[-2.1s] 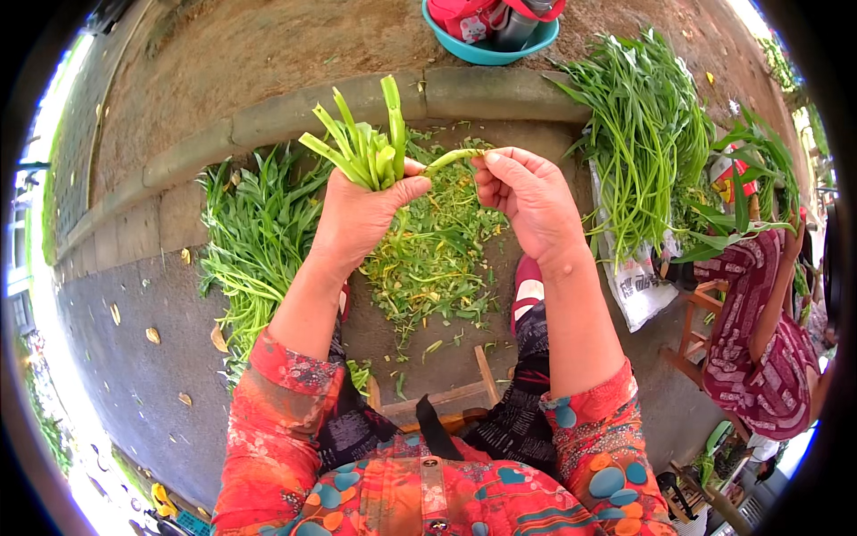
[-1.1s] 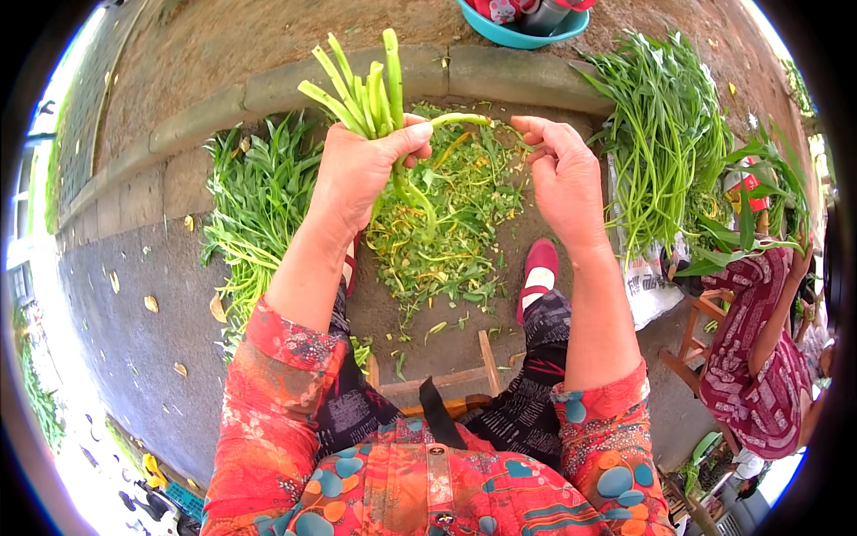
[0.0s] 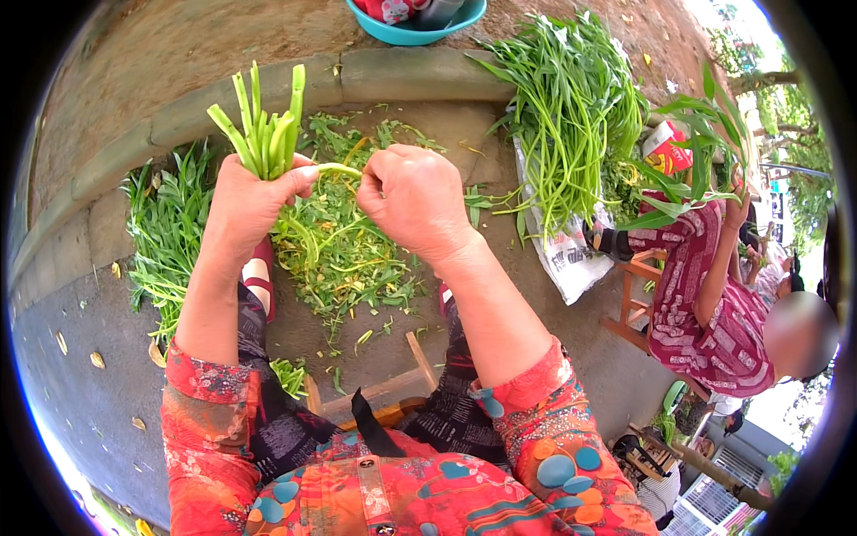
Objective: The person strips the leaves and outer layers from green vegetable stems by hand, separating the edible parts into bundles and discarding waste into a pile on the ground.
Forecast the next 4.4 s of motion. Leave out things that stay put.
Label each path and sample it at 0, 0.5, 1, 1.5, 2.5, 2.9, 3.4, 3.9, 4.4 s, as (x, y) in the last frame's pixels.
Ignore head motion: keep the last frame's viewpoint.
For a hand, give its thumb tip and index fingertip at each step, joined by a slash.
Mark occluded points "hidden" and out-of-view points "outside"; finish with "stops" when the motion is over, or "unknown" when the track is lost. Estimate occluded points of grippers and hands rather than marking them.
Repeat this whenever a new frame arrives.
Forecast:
bunch of green water spinach stems: (268, 143) (269, 142) (257, 134) (249, 134) (279, 137) (274, 138) (246, 134) (262, 135) (266, 138)
left hand: (314, 171)/(311, 169) (316, 174)/(313, 169) (307, 155)/(306, 151) (303, 147)/(302, 141) (326, 164)/(321, 157) (319, 163)/(316, 158) (299, 147)/(299, 141) (307, 159)/(308, 156) (314, 165)/(310, 162)
right hand: (369, 181)/(384, 184) (374, 178)/(383, 183) (402, 138)/(396, 146) (399, 140)/(394, 133) (390, 172)/(396, 172) (401, 163)/(407, 163) (401, 150)/(404, 151) (382, 153)/(372, 142) (377, 159)/(375, 154)

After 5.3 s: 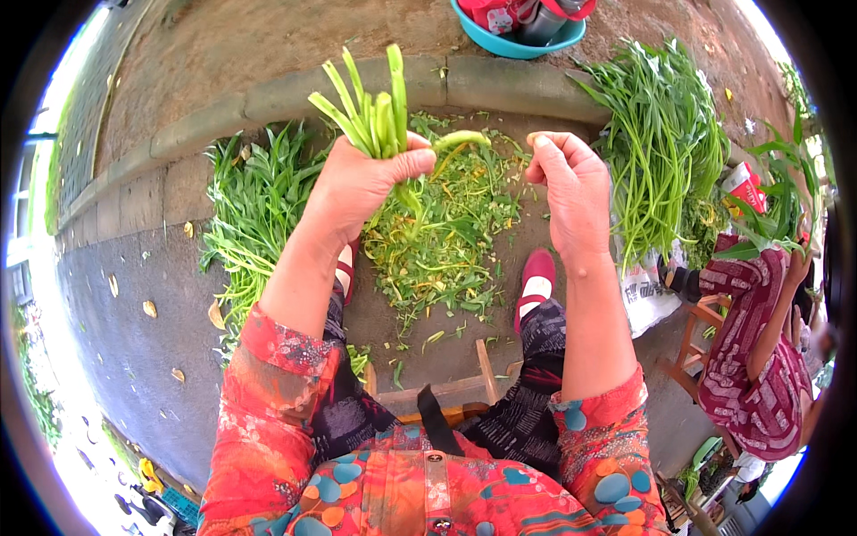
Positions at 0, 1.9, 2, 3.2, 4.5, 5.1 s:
bunch of green water spinach stems: (378, 127) (404, 141) (400, 138) (390, 135) (397, 140) (384, 134)
left hand: (432, 159)/(422, 147) (445, 176)/(441, 162) (444, 174)/(439, 159) (446, 173)/(436, 163) (444, 175)/(435, 171) (437, 172)/(427, 155)
right hand: (540, 140)/(530, 147) (516, 160)/(514, 158) (517, 159)/(516, 156) (501, 166)/(501, 164) (502, 172)/(500, 170) (527, 151)/(519, 146)

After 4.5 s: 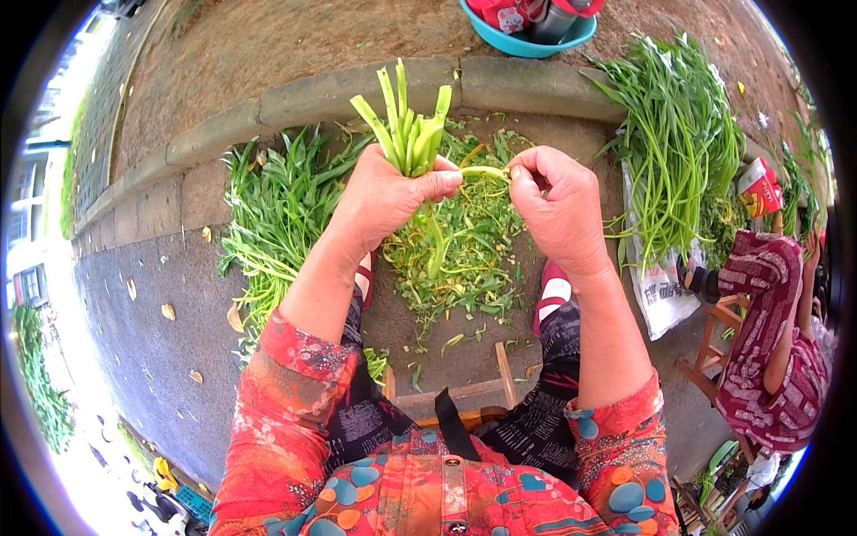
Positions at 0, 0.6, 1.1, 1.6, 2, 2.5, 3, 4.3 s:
bunch of green water spinach stems: (411, 142) (397, 136) (402, 137) (414, 138) (418, 141) (448, 125) (495, 102) (396, 139)
left hand: (459, 176)/(450, 172) (452, 173)/(442, 157) (457, 175)/(447, 157) (466, 178)/(459, 162) (466, 180)/(457, 168) (487, 162)/(480, 156) (518, 140)/(508, 139) (454, 171)/(446, 158)
right hand: (518, 172)/(516, 170) (542, 150)/(535, 145) (518, 163)/(507, 164) (518, 170)/(518, 175) (525, 176)/(534, 176) (558, 150)/(563, 158) (572, 133)/(565, 125) (512, 161)/(507, 164)

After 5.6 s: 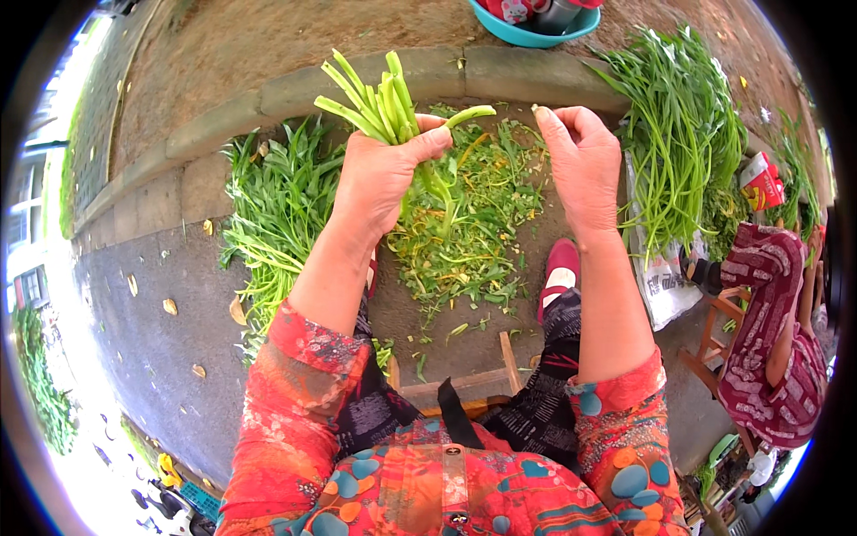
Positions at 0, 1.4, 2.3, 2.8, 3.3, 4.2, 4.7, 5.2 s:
bunch of green water spinach stems: (388, 115) (411, 127) (424, 131) (389, 117) (398, 118) (413, 125) (421, 126) (403, 121)
left hand: (448, 132)/(442, 125) (462, 157)/(458, 143) (468, 167)/(468, 152) (440, 137)/(437, 129) (446, 143)/(443, 134) (458, 157)/(451, 148) (469, 161)/(462, 149) (458, 150)/(452, 134)
right hand: (546, 117)/(547, 125) (535, 131)/(518, 136) (531, 150)/(530, 155) (549, 136)/(547, 138) (522, 148)/(516, 134) (524, 155)/(525, 154) (528, 137)/(523, 146) (551, 127)/(542, 127)

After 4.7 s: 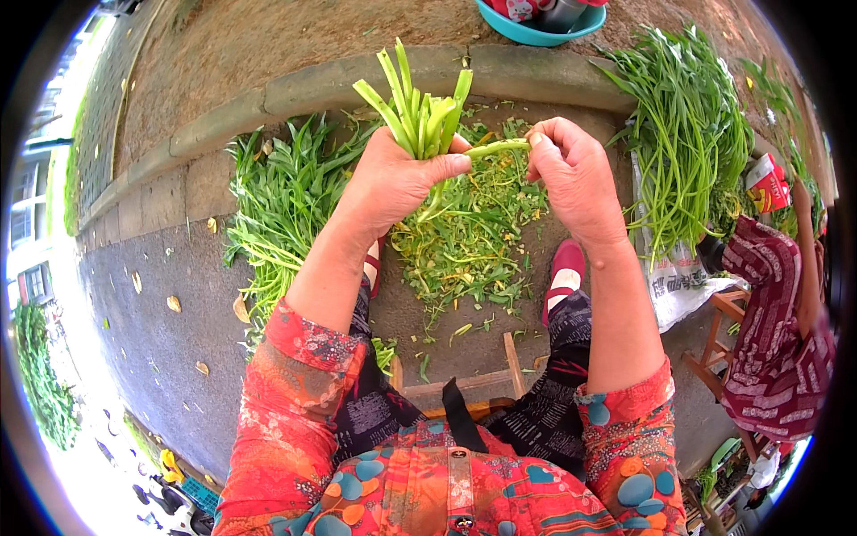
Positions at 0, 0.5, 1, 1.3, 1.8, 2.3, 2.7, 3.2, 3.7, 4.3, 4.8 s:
bunch of green water spinach stems: (423, 126) (405, 121) (417, 128) (422, 131) (430, 137) (408, 125) (400, 124) (413, 132) (415, 134) (396, 125) (406, 130)
left hand: (472, 161)/(465, 150) (461, 150)/(455, 134) (468, 160)/(464, 146) unknown
right hand: (533, 137)/(527, 146) (556, 127)/(547, 127) (536, 140)/(527, 151) (533, 144)/(531, 158) (524, 155)/(528, 168) (545, 147)/(543, 158) (554, 142)/(547, 120) (521, 165)/(519, 153) (519, 166)/(523, 161) (546, 139)/(544, 141) (536, 152)/(528, 139)

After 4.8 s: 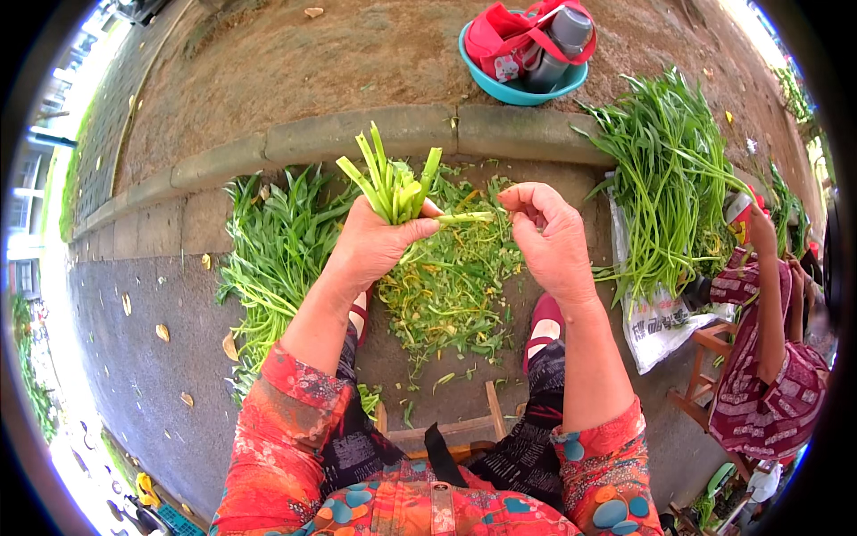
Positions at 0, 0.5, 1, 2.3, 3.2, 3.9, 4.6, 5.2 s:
bunch of green water spinach stems: (396, 194) (402, 194) (405, 191) (409, 196) (419, 203) (405, 199) (413, 204) (411, 203)
left hand: (439, 226)/(434, 215) (443, 228)/(441, 218) (449, 224)/(446, 214) (450, 228)/(449, 215) (450, 242)/(448, 226) (445, 235)/(440, 222) (449, 244)/(444, 223) (445, 244)/(440, 227)
right hand: (512, 214)/(505, 203) (498, 225)/(499, 222) (500, 209)/(493, 217) (498, 214)/(492, 223) (514, 244)/(513, 244) (493, 236)/(488, 224) (492, 237)/(496, 236) (506, 218)/(507, 216)

